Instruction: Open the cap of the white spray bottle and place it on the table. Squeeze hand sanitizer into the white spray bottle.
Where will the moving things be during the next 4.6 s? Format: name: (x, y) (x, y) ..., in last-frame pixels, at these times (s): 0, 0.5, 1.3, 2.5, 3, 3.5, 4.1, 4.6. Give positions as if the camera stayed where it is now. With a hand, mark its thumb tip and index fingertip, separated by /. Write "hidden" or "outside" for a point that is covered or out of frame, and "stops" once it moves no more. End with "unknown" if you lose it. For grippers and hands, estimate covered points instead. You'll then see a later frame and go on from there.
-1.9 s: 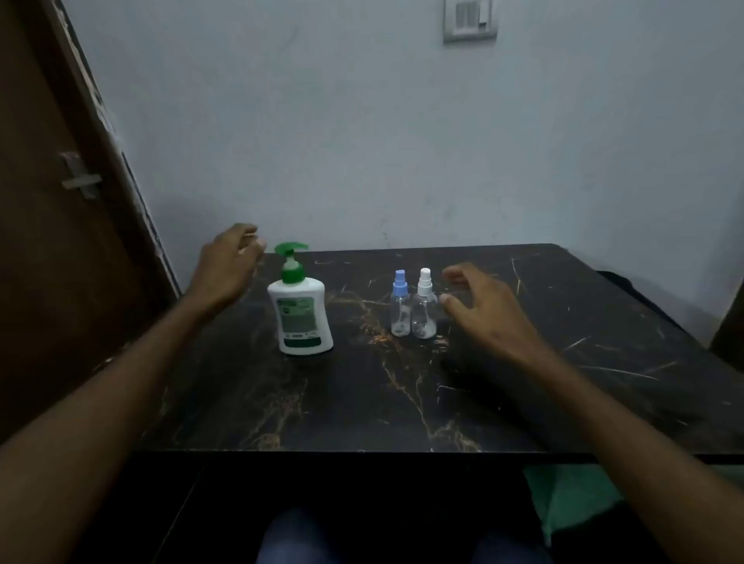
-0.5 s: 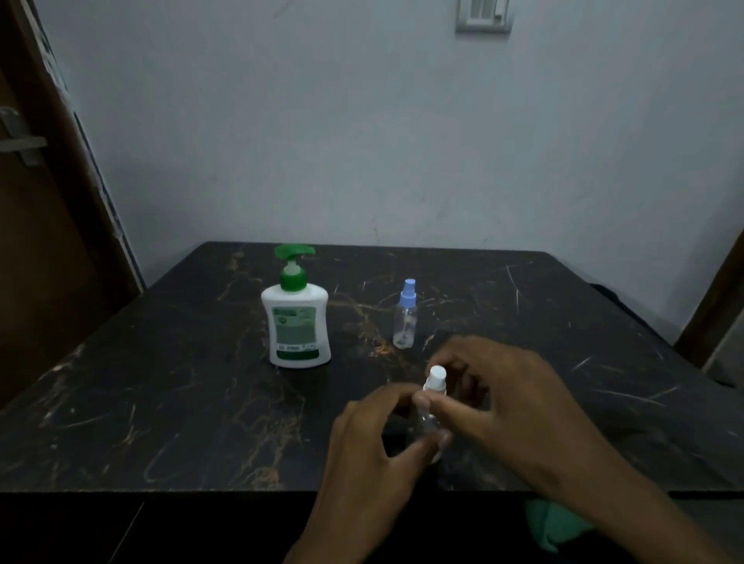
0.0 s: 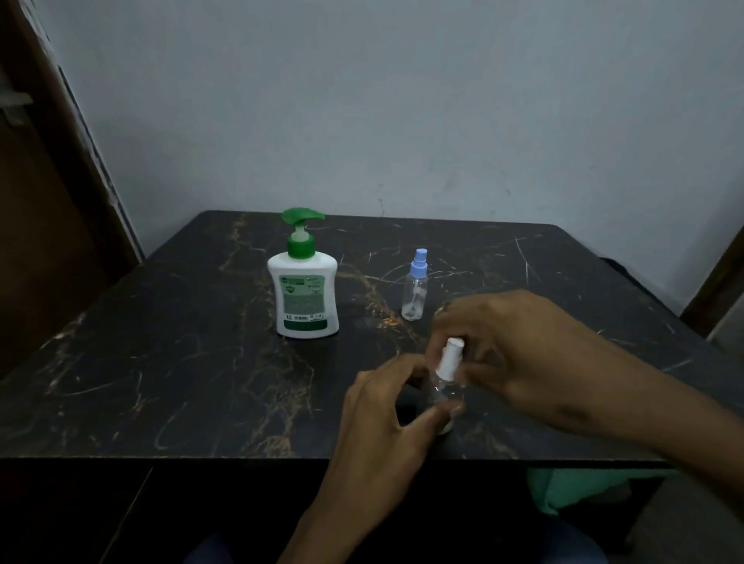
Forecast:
small clear plastic bottle: (442, 402) (442, 401) (445, 396) (443, 399) (380, 299) (353, 268) (355, 254) (351, 256)
white spray cap with tube: (449, 359) (450, 360) (477, 299) (472, 323) stops
left hand: (456, 402)/(447, 374) (455, 405)/(445, 371) (460, 407)/(446, 374) (456, 406)/(446, 365) (288, 99)/(294, 121) (292, 175)/(296, 177) stops
right hand: (460, 368)/(443, 370) (445, 371)/(435, 364) (466, 326)/(448, 311) (445, 439)/(442, 374) (371, 316)/(383, 288) (343, 285)/(358, 250) (352, 272)/(366, 228) (347, 273)/(362, 226)

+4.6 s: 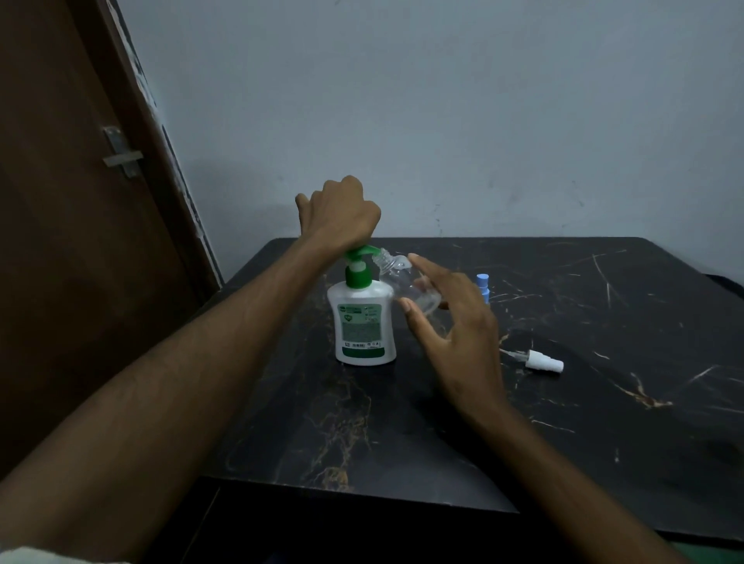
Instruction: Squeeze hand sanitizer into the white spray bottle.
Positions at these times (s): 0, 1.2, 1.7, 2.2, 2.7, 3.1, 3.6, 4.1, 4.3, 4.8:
right hand: (404, 302)/(419, 254) (413, 307)/(426, 271) (412, 309)/(430, 273) (409, 309)/(422, 283) (408, 313)/(421, 282) (413, 309)/(425, 283) stops

